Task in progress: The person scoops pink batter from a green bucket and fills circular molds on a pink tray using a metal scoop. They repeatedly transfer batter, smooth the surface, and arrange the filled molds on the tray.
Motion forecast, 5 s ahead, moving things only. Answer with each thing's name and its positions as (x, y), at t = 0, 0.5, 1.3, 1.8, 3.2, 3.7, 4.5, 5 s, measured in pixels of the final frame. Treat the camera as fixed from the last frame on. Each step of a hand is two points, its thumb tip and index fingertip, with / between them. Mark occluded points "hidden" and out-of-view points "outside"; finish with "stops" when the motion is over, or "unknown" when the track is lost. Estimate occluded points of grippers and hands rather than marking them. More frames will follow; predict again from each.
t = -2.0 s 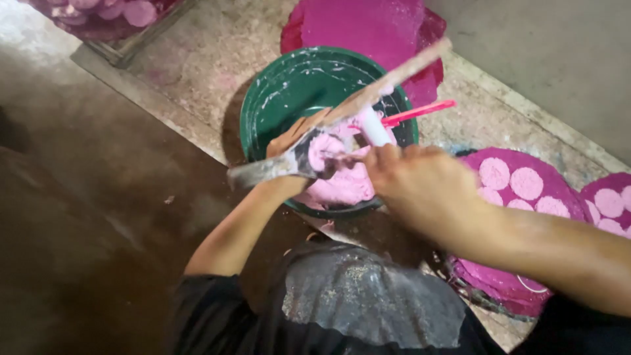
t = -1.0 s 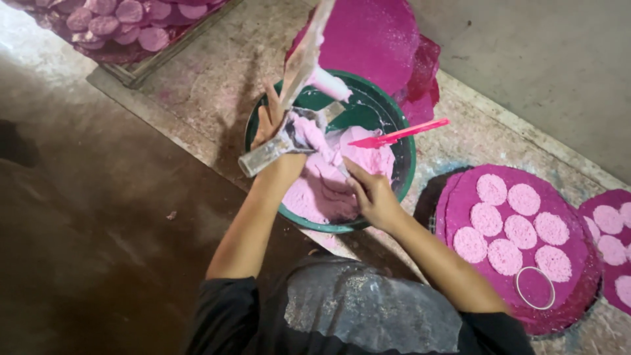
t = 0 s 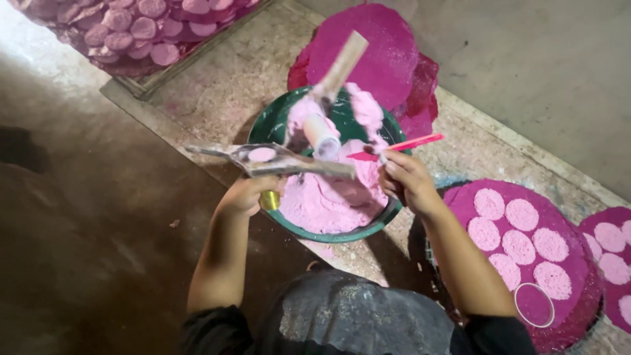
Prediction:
metal dough press with brass nozzle: (274, 155) (275, 165) (523, 325) (614, 339) (516, 273) (510, 269) (507, 262) (499, 251)
flat wooden spreading stick: (377, 143) (357, 164) (328, 196) stops
left hand: (278, 182)/(284, 173) (284, 197)/(295, 172) (506, 345)/(525, 316) (450, 267)/(424, 224) (459, 198)/(469, 201) (455, 200)/(467, 207) (460, 193)/(468, 198) (456, 182)/(472, 186)
right hand: (388, 167)/(372, 158) (361, 173)/(354, 150) outside/(600, 331) outside/(575, 347) (556, 298)/(527, 328) (545, 293)/(534, 322) (534, 283)/(526, 318) (530, 281)/(506, 276)

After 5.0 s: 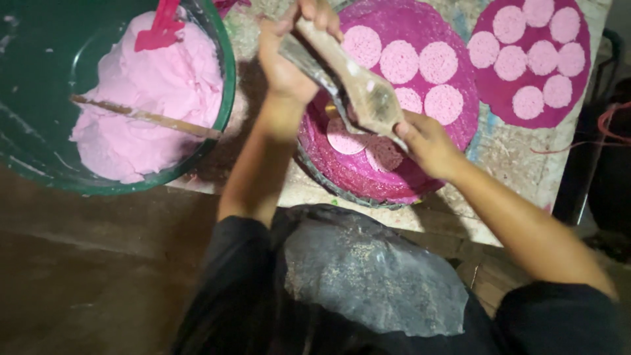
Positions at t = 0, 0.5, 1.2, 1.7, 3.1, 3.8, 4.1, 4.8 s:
metal dough press with brass nozzle: (365, 99) (472, 124) (460, 87) outside outside stops
white ring mold: (347, 133) (347, 130) (317, 127) (251, 161) hidden (287, 169) (287, 169) hidden
magenta liner sheet with dough discs: (392, 94) (392, 94) (392, 94) (392, 94) (388, 104) (545, 128) (548, 140) (528, 134)
left hand: (284, 28)/(305, 25) (347, 156)/(333, 110) (330, 150)/(296, 108) (267, 175)/(245, 146) (307, 73)/(311, 54) (477, 56)/(505, 39) (521, 66)/(545, 60) (254, 131)/(244, 114)
right hand: (397, 123)/(386, 121) (492, 177)/(450, 143) (473, 139)/(437, 121) (222, 7)/outside (462, 95)/(469, 96) (606, 143)/(609, 147) (595, 168)/(600, 168) (386, 101)/(386, 83)

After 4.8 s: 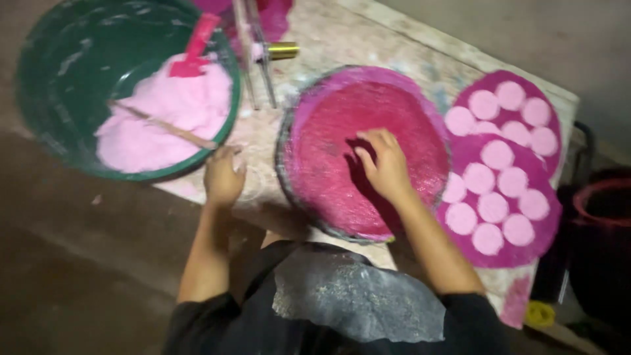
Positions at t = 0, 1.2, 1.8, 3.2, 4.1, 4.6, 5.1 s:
metal dough press with brass nozzle: (256, 51) (395, 107) (342, 148) (349, 143) (399, 144) (438, 194) (455, 211)
left hand: (245, 158)/(239, 142) (322, 146)/(316, 134) (260, 83)/(281, 101) (282, 77)/(299, 94) (320, 161)/(331, 129) (322, 170)/(330, 136) (330, 181)/(323, 125)
right hand: (359, 149)/(360, 134) (435, 134)/(395, 144) (373, 152)/(384, 191) (377, 149)/(384, 174) (422, 174)/(394, 191) (443, 231)/(411, 222) (457, 247)/(423, 232)

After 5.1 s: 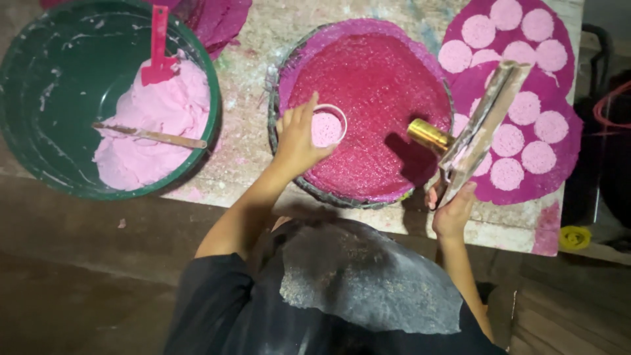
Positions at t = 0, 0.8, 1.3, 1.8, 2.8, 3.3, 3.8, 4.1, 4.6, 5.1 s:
metal dough press with brass nozzle: (468, 148) (494, 160) (493, 157) (459, 140) (185, 267) (38, 198) (127, 162) (127, 159) (82, 160) (59, 150)
flat wooden spreading stick: (150, 135) (150, 135) (150, 135) (150, 135) (150, 135) (150, 135) (150, 135) (150, 135) (150, 135) (175, 97)
white ring mold: (326, 125) (244, 132) stops
round woven tray with red-pink lining: (361, 113) (361, 113) (361, 113) (369, 124) (332, 124) stops
left hand: (334, 148)/(314, 92) (334, 157)/(347, 137) (321, 120)/(324, 92) (298, 160)/(283, 143) (178, 248)/(194, 227) (41, 225)/(69, 195) (148, 185)/(150, 179) (147, 179)/(151, 174) (116, 173)/(117, 165) (73, 132)/(46, 125)
right hand: (477, 184)/(440, 178) (494, 200)/(464, 184) (496, 196)/(464, 186) (473, 162)/(452, 191) (187, 259)/(204, 226) (137, 77)/(129, 83) (136, 115)/(90, 135) (139, 111)/(65, 124) (156, 96)/(130, 91) (191, 101)/(186, 92)

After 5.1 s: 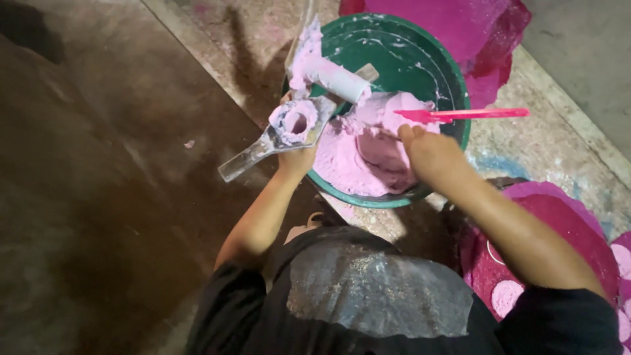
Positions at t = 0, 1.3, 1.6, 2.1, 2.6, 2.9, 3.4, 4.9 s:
metal dough press with brass nozzle: (298, 120) (352, 145) (338, 141) (322, 122) (330, 128) (351, 142) (350, 129) (325, 95)
flat wooden spreading stick: (394, 136) (420, 138) (386, 158) (378, 136) (403, 135) hidden hidden (396, 103)
left hand: (321, 116)/(308, 97) (359, 152)/(362, 116) (343, 152)/(342, 122) (344, 124)/(334, 103) (338, 138)/(338, 103) (360, 160)/(366, 120) (351, 132)/(364, 95) (343, 105)/(331, 69)
right hand: (407, 150)/(407, 139) (446, 151)/(434, 134) (433, 189)/(411, 160) (420, 162)/(412, 147) (469, 156)/(454, 141) (392, 175)/(389, 161) (396, 159)/(395, 147) (418, 134)/(414, 102)

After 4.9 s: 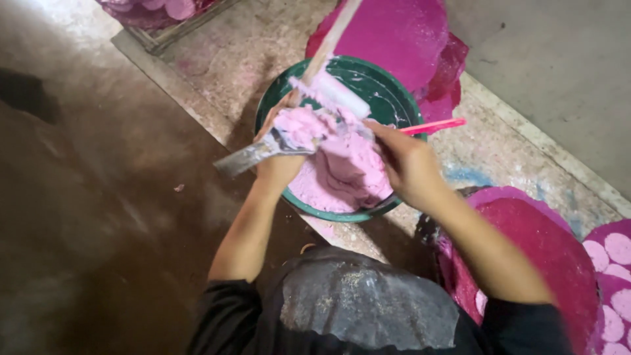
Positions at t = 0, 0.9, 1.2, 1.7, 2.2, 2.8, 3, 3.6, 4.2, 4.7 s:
metal dough press with brass nozzle: (296, 126) (282, 95) (277, 116) (404, 246) (508, 320) outside outside outside (539, 327) (518, 287)
flat wooden spreading stick: (355, 125) (331, 157) (349, 178) stops
white ring mold: (480, 254) (480, 254) (480, 254) (480, 254) (480, 254) (480, 254) (480, 254) (474, 276) (488, 274) (488, 274)
round woven tray with red-pink lining: (518, 274) (518, 274) (518, 274) (518, 274) (518, 274) (497, 273) (504, 270) stops
left hand: (313, 133)/(299, 103) (295, 110)/(252, 63) (298, 140)/(305, 131) (396, 256)/(401, 233) (498, 330)/(502, 302) (427, 234)/(433, 202) (432, 270)/(447, 222) (447, 297)/(475, 251) (520, 238)/(541, 238) (485, 196)/(501, 203)
right hand: (380, 151)/(371, 124) (350, 172)/(337, 151) (356, 165)/(374, 108) (462, 279)/(467, 269) outside/(536, 316) outside outside outside outside (549, 331)/(512, 353)

